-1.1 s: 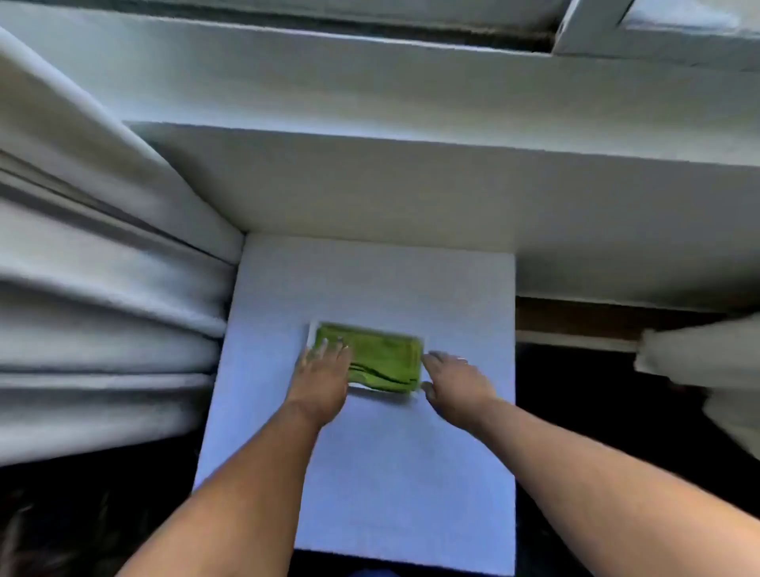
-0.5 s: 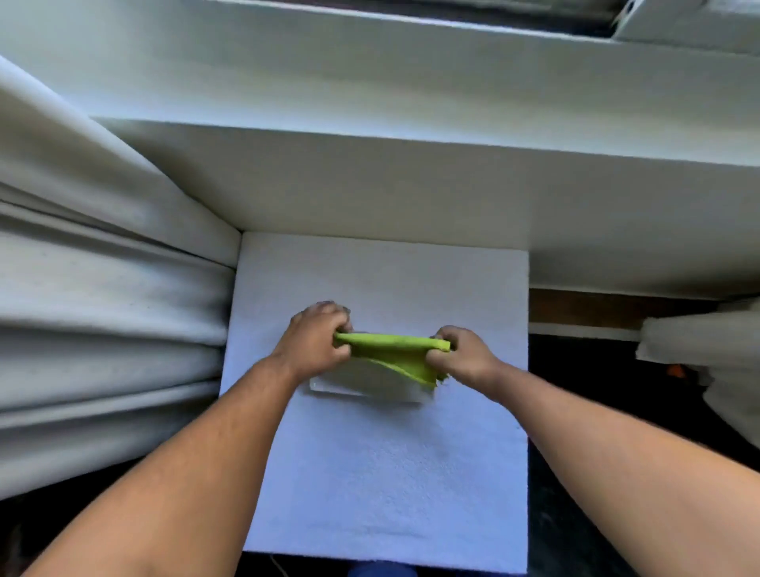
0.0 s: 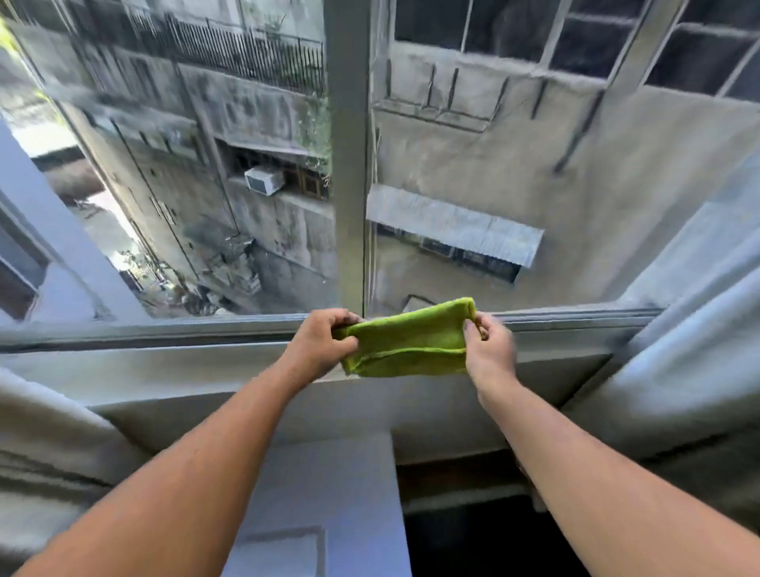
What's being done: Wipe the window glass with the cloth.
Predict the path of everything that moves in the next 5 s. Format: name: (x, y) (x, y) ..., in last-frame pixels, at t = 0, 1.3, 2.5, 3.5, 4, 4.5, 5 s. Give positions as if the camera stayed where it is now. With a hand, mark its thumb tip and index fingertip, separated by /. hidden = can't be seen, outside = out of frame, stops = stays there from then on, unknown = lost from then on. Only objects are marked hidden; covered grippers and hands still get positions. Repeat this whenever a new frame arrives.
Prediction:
green folded cloth: (410, 340) outside outside outside outside outside outside
left hand: (349, 346)/(365, 333) outside outside outside outside outside outside
right hand: (465, 321)/(462, 315) outside outside outside outside outside outside

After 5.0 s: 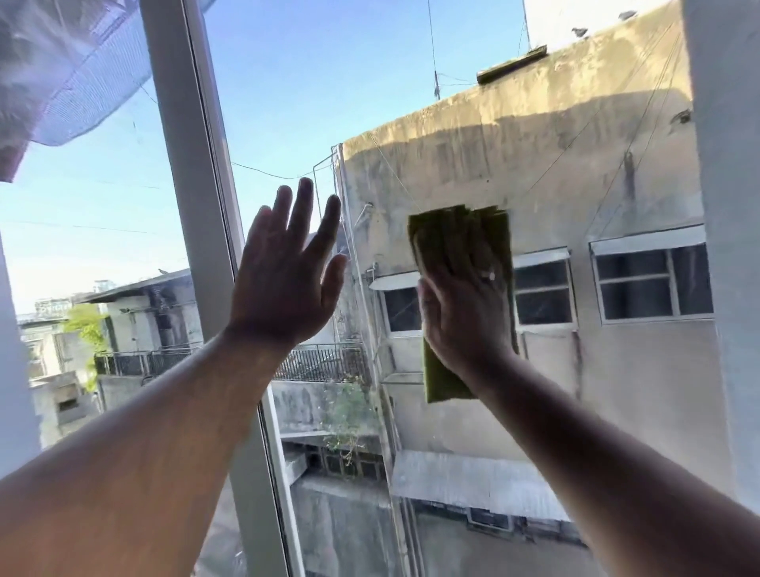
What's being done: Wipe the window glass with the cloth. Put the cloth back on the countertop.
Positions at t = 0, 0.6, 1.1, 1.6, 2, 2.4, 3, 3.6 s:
green folded cloth: (464, 301) (479, 350) (701, 303) (425, 522) (680, 251) (429, 460) (413, 567) outside
left hand: (336, 253)/(326, 198) (338, 254)/(326, 196) (433, 280)/(427, 222) (420, 279)/(424, 224) (426, 275)/(429, 222) (381, 306)/(395, 255) outside/(354, 563) unknown
right hand: (424, 280)/(421, 226) (441, 333)/(452, 272) (673, 272)/(687, 250) (437, 544)/(386, 519) (654, 228)/(669, 180) (432, 491)/(374, 490) (444, 565)/(461, 540) outside

